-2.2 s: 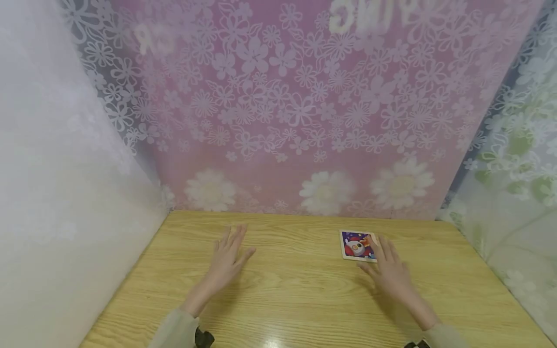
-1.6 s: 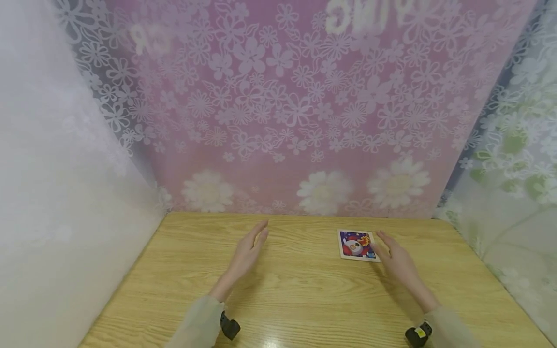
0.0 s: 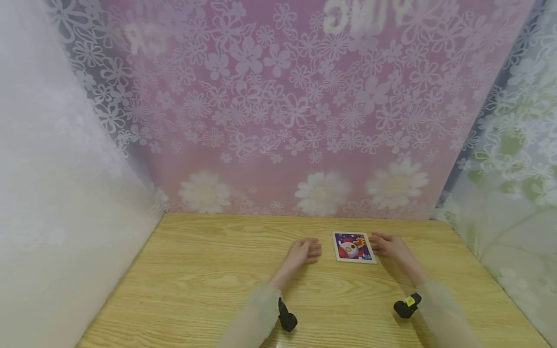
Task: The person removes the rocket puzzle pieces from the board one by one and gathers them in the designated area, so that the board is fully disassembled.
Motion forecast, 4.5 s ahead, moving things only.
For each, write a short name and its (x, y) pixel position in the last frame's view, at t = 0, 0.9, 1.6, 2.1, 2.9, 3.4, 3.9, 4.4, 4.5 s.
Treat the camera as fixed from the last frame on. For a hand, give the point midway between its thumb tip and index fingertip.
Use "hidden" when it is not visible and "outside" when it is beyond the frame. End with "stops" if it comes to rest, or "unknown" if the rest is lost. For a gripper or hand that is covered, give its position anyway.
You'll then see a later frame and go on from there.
square wooden rocket puzzle board: (353, 246) (348, 249) (347, 250) (345, 250) (337, 254) (333, 255) (329, 257) (325, 259) (324, 260)
left hand: (320, 239) (329, 241) (329, 242) (327, 243) (320, 245) (317, 247) (311, 249) (308, 251) (307, 251)
right hand: (377, 236) (373, 239) (373, 241) (372, 243) (364, 246) (361, 248) (356, 249) stops

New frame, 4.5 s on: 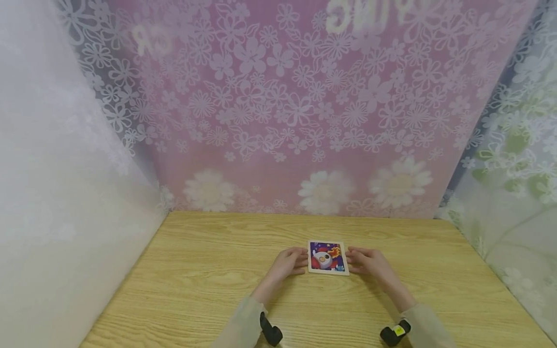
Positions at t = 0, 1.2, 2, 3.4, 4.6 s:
square wooden rocket puzzle board: (327, 258) (318, 262) (312, 265) (309, 273) (309, 278)
left hand: (310, 249) (298, 253) (292, 256) (288, 263) (286, 269)
right hand: (356, 250) (347, 254) (342, 256) (339, 266) (339, 271)

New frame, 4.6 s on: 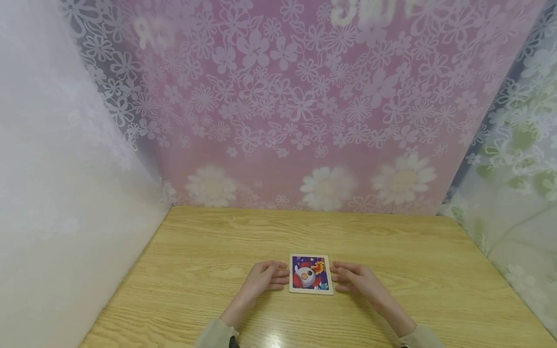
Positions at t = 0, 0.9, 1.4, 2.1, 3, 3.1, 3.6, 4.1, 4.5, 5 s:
left hand: (288, 264) (318, 271) (324, 282) stops
right hand: (341, 267) (340, 250) (335, 249) (328, 251) (324, 259) (324, 258) (323, 257) (323, 254) (323, 255) (328, 250)

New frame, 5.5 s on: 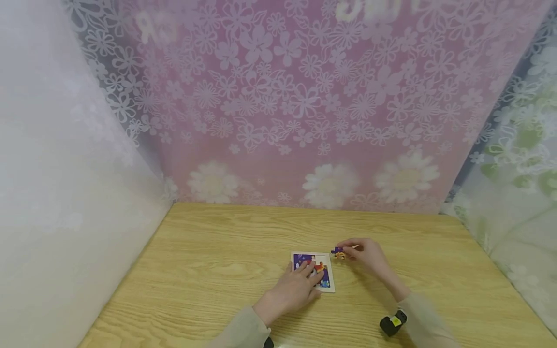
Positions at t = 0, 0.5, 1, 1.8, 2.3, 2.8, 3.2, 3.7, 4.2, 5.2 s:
purple and orange puzzle piece: (339, 254) (359, 250) (382, 249) (405, 250) (405, 249) (410, 248) stops
right hand: (346, 246) (366, 244) (388, 242) (411, 243) (411, 245) (415, 245) (416, 246) (413, 236) (392, 232) (345, 241)

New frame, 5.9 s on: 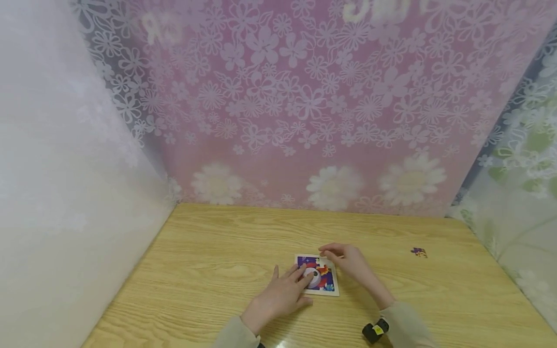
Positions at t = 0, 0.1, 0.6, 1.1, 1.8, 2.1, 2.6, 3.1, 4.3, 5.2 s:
purple and red puzzle piece: (313, 262) (313, 262) (313, 262) (313, 262) (313, 262) (313, 262) (313, 262) (313, 260) (310, 262) (326, 249)
right hand: (328, 250) (327, 251) (324, 255) (323, 255) (324, 255) (326, 262) (324, 260) (322, 256) (318, 257) (332, 243)

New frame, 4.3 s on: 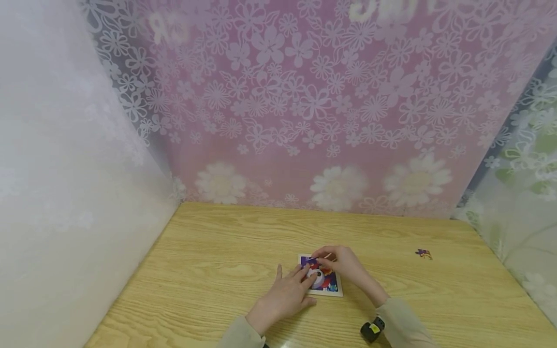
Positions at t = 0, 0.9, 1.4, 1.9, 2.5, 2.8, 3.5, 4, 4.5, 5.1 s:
purple and red puzzle piece: (313, 262) (330, 250) (342, 249) (361, 247) (383, 246) (395, 247) (398, 250) stops
right hand: (321, 257) (336, 244) (348, 243) (368, 242) (389, 240) (400, 242) (404, 246) (403, 248) (403, 248) (396, 240)

